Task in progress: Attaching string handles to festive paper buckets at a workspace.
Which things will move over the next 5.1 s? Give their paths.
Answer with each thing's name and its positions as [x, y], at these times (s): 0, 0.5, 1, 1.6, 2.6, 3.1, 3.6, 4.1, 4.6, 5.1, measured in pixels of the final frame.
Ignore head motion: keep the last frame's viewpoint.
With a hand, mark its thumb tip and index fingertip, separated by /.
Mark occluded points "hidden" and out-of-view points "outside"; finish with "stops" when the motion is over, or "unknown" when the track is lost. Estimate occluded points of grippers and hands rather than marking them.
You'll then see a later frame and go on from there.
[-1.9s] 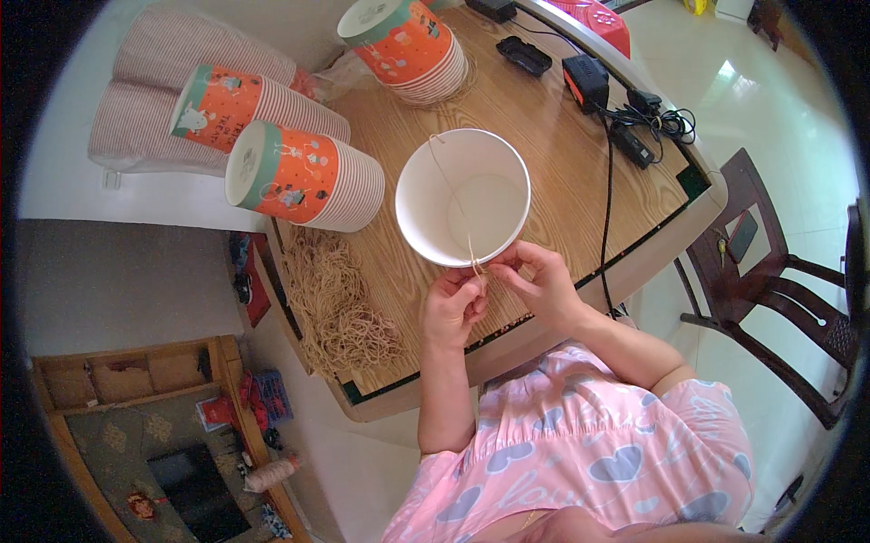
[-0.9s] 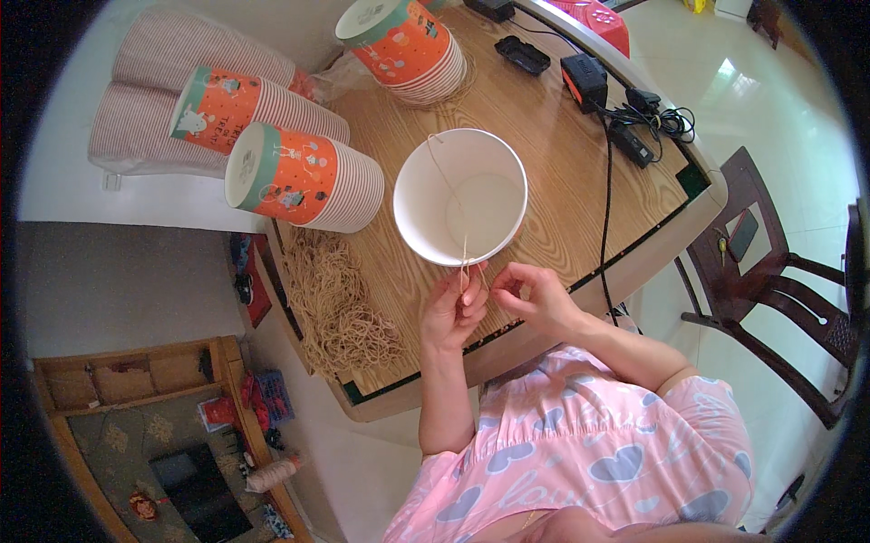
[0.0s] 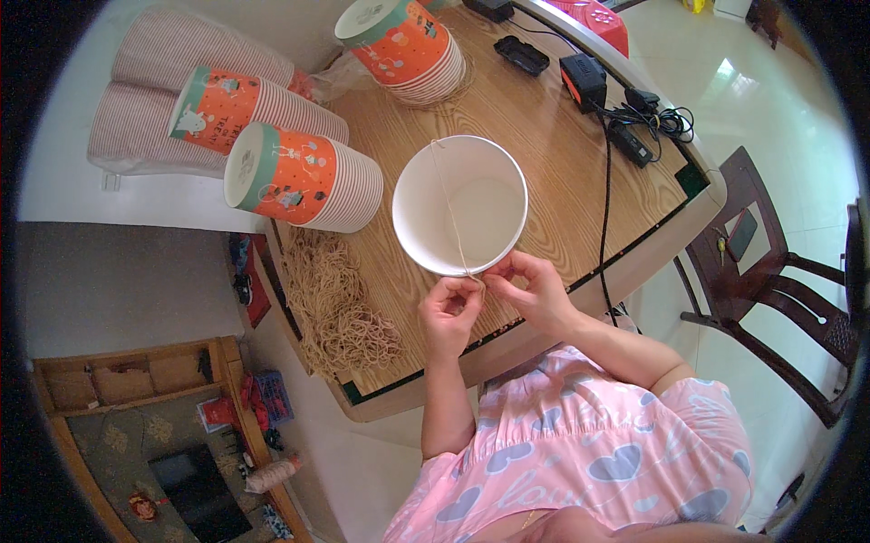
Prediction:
left hand: [478, 288]/[474, 286] [473, 289]/[472, 284] [474, 287]/[471, 282] [462, 284]/[457, 280] [474, 276]/[472, 273] stops

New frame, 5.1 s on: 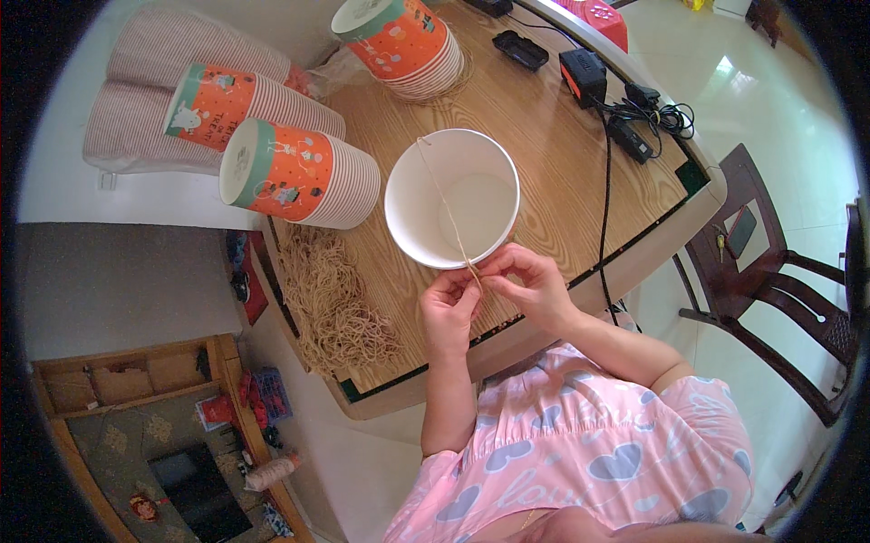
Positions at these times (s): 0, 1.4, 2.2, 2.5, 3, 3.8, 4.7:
right hand: [489, 282]/[489, 278] [495, 286]/[496, 278] [491, 275]/[500, 263] [492, 270]/[506, 258] [497, 269]/[502, 254] [491, 281]/[491, 278] [493, 266]/[489, 270]

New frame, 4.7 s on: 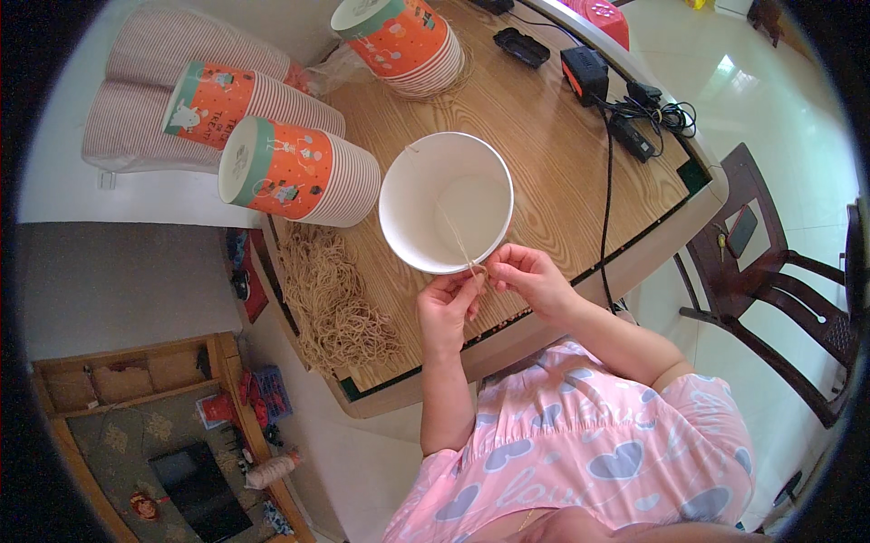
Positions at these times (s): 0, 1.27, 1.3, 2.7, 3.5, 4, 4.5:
paper bucket with white interior: [446, 202] [446, 204] [446, 204] [449, 201] [459, 198] [468, 202] [464, 193]
tan twine string: [446, 216] [444, 219] [445, 219] [449, 216] [462, 217] [466, 216] [466, 206]
right hand: [494, 265]/[489, 269] [501, 258]/[498, 261] [501, 257]/[499, 260] [498, 290]/[495, 278] [501, 282]/[501, 278] [505, 277]/[502, 271] [493, 270]/[489, 262]

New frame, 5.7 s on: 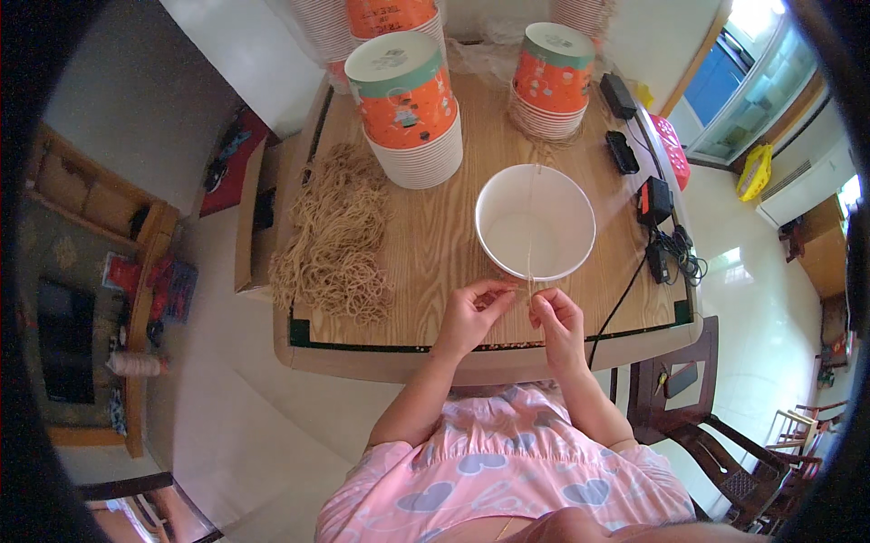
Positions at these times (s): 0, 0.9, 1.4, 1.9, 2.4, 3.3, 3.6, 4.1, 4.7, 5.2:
tan twine string: [529, 233] [538, 235] [528, 241] [525, 236] [523, 233] [508, 234] [511, 232] [533, 222] [531, 211] [524, 191]
left hand: [511, 296]/[512, 290] [510, 287]/[518, 287] [514, 293]/[522, 293] [512, 294]/[515, 291] [506, 288]/[505, 290] [510, 282]/[507, 279] [505, 281]/[503, 283] [477, 301]/[473, 300] [509, 265]/[514, 240] [513, 250]/[528, 257]
right hand: [537, 298]/[531, 305] [517, 321]/[519, 317] [517, 324]/[517, 321] [542, 303]/[549, 296] [528, 294]/[519, 288] [536, 292]/[533, 271] [537, 290]/[534, 270] [532, 285]/[524, 265] [539, 305]/[538, 295] [509, 300]/[508, 283]

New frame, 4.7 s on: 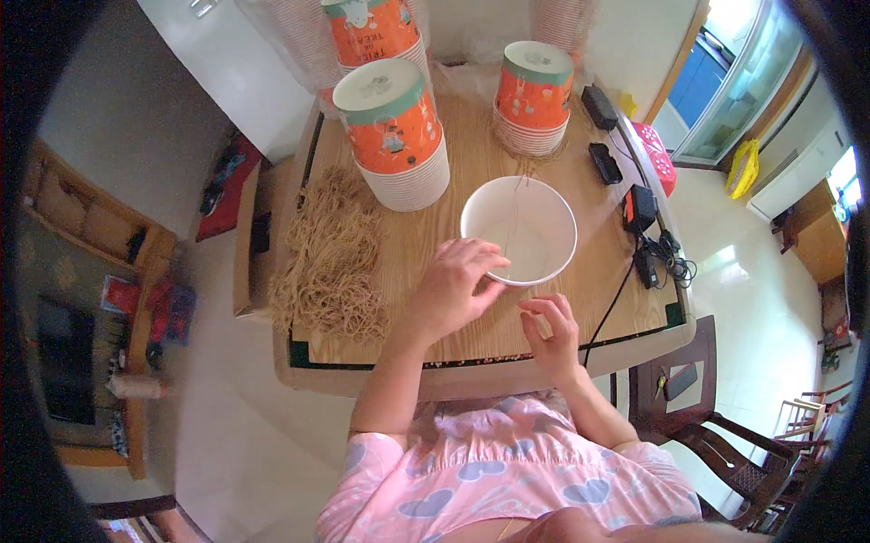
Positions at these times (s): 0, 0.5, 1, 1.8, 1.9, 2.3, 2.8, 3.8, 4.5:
tan twine string: [514, 228] [508, 208] [514, 197] [503, 234] [496, 241] [477, 241] [479, 238] [484, 243] [483, 233]
left hand: [496, 281]/[499, 257] [500, 266]/[516, 272] [519, 248]/[521, 246] [502, 305]/[509, 288] [506, 322]/[508, 301] [489, 287]/[491, 282] [498, 290]/[498, 285] [510, 300]/[505, 297] [507, 309]/[508, 302]
right hand: [528, 318]/[526, 308] [500, 315]/[498, 298] [518, 308]/[516, 307] [509, 296]/[503, 299] [507, 298]/[500, 300] [505, 301]/[499, 300] [505, 300]/[505, 296] [519, 300]/[518, 293] [522, 301]/[518, 298]

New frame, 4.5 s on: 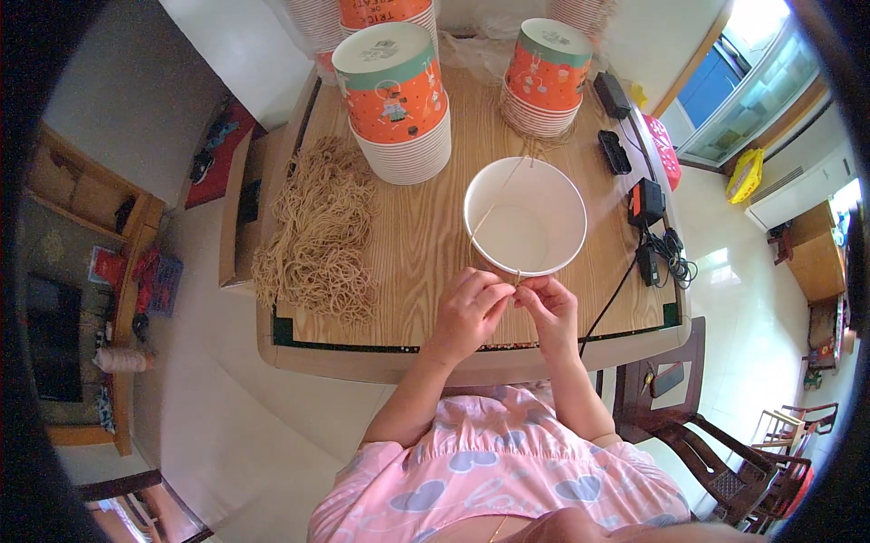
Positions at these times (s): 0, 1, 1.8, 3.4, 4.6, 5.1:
left hand: [506, 297]/[508, 289] [508, 288]/[506, 282] [510, 291]/[507, 285] [508, 291]/[510, 279] [496, 279]/[496, 277] [505, 286]/[504, 282]
right hand: [522, 289]/[518, 286] [521, 290]/[521, 286] [520, 292]/[522, 286] [514, 296]/[517, 289] [505, 305]/[507, 294] [507, 302]/[509, 291]

